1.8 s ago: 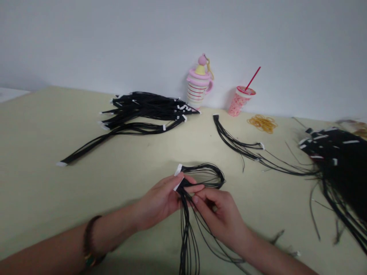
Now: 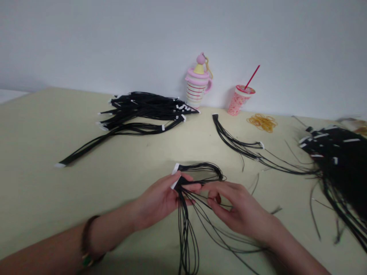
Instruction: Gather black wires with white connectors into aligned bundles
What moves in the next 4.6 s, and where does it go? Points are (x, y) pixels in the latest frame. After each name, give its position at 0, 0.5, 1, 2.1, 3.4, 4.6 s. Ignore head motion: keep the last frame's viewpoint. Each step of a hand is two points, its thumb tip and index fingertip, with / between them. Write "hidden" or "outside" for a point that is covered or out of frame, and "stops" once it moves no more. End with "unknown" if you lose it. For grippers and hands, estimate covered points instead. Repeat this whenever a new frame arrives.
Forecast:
black wire harness with white connectors: (183, 187) (180, 190) (179, 196) (180, 205) (178, 193) (183, 192)
left hand: (180, 174)/(190, 180) (182, 174)/(188, 184) (182, 172)/(187, 198) (184, 178)/(189, 207) (181, 174)/(185, 193) (184, 177)/(192, 188)
right hand: (212, 203)/(203, 201) (300, 147)/(294, 152) (197, 198)/(195, 210) (194, 198)/(192, 208) (203, 186)/(198, 188) (217, 173)/(218, 177)

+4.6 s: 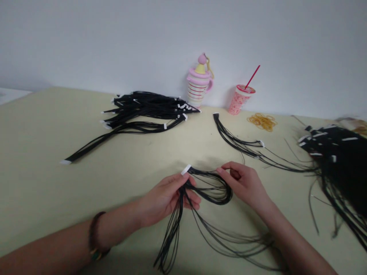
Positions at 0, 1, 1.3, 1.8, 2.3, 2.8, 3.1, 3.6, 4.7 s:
black wire harness with white connectors: (185, 188) (184, 180) (186, 184) (186, 183) (184, 182) (182, 189) (181, 189) (181, 190) (184, 194)
left hand: (187, 174)/(194, 184) (182, 170)/(192, 174) (184, 173)/(194, 177) (184, 173)/(196, 177) (183, 172)/(193, 178) (182, 168)/(191, 187) (181, 167)/(190, 189) (180, 167)/(190, 189) (185, 172)/(194, 194)
right hand: (218, 170)/(219, 174) (206, 199)/(205, 197) (196, 199)/(192, 201) (204, 195)/(195, 191) (295, 159)/(287, 151) (223, 179)/(225, 187) (207, 190)/(208, 199) (203, 196)/(204, 206) (201, 187)/(198, 189)

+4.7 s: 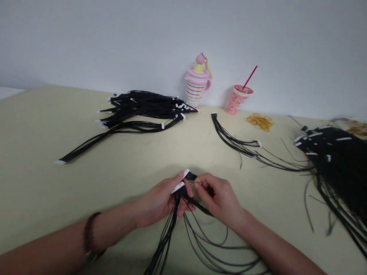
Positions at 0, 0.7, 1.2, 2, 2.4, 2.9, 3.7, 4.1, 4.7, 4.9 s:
black wire harness with white connectors: (182, 194) (182, 185) (182, 185) (183, 185) (182, 184) (183, 190) (183, 194) (183, 197) (183, 201) (183, 205)
left hand: (183, 171)/(191, 194) (178, 167)/(189, 178) (180, 170)/(190, 178) (180, 170)/(191, 179) (180, 170)/(191, 180) (182, 171)/(193, 188) (183, 173)/(193, 200) (183, 176)/(193, 205) (187, 181)/(193, 210) (189, 184)/(194, 214)
right hand: (198, 187)/(196, 189) (194, 198)/(188, 201) (195, 197)/(191, 200) (200, 206)/(197, 208) (270, 179)/(266, 173) (263, 159)/(253, 152) (195, 196)/(194, 209) (195, 198)/(193, 211) stops

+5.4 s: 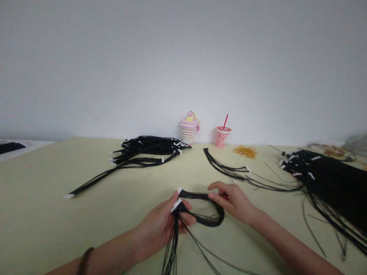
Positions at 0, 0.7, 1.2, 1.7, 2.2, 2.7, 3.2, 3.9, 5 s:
black wire harness with white connectors: (181, 211) (180, 207) (183, 212) (183, 211) (182, 209) (182, 213) (186, 226) (186, 227) (183, 208)
left hand: (179, 191)/(189, 207) (178, 191)/(189, 204) (180, 196)/(192, 207) (180, 196)/(192, 207) (181, 195)/(192, 209) (180, 195)/(192, 213) (188, 210)/(197, 230) (186, 202)/(198, 229) (183, 198)/(191, 204)
right hand: (209, 198)/(207, 194) (215, 210)/(211, 202) (199, 241)/(203, 252) (200, 240)/(185, 225) (230, 232)/(225, 227) (263, 158)/(262, 155) (200, 226)/(201, 238) (202, 223)/(201, 233) (219, 212)/(218, 209)

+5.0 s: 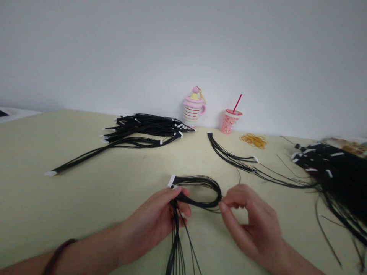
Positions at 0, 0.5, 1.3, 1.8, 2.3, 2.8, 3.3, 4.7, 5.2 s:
black wire harness with white connectors: (179, 200) (182, 201) (182, 203) (181, 219) (180, 217) stops
left hand: (180, 188)/(189, 195) (182, 189)/(190, 194) (185, 194)/(192, 199) (181, 188)/(197, 220) (182, 189)/(195, 220) (182, 189)/(193, 225) stops
right hand: (223, 210)/(223, 207) (200, 231)/(206, 245) (281, 168)/(275, 163) (211, 213)/(212, 224) (213, 235)/(215, 251) (214, 236)/(221, 253) (212, 236)/(216, 249) (210, 238)/(218, 249) (211, 238)/(219, 247)

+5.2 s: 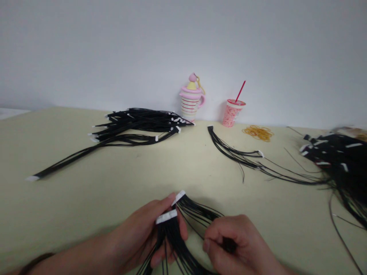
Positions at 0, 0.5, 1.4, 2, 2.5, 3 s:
black wire harness with white connectors: (171, 227) (171, 227) (174, 237) (175, 241) (174, 240) (163, 206)
left hand: (179, 195)/(188, 238) (178, 195)/(187, 239) (180, 199)/(190, 249) (180, 207)/(187, 256) (179, 201)/(185, 251) (172, 179)/(171, 219)
right hand: (210, 249)/(219, 262) (211, 244)/(220, 260) (205, 246)/(204, 256) (199, 248)/(197, 259) (197, 245)/(194, 255) (180, 208)/(171, 218)

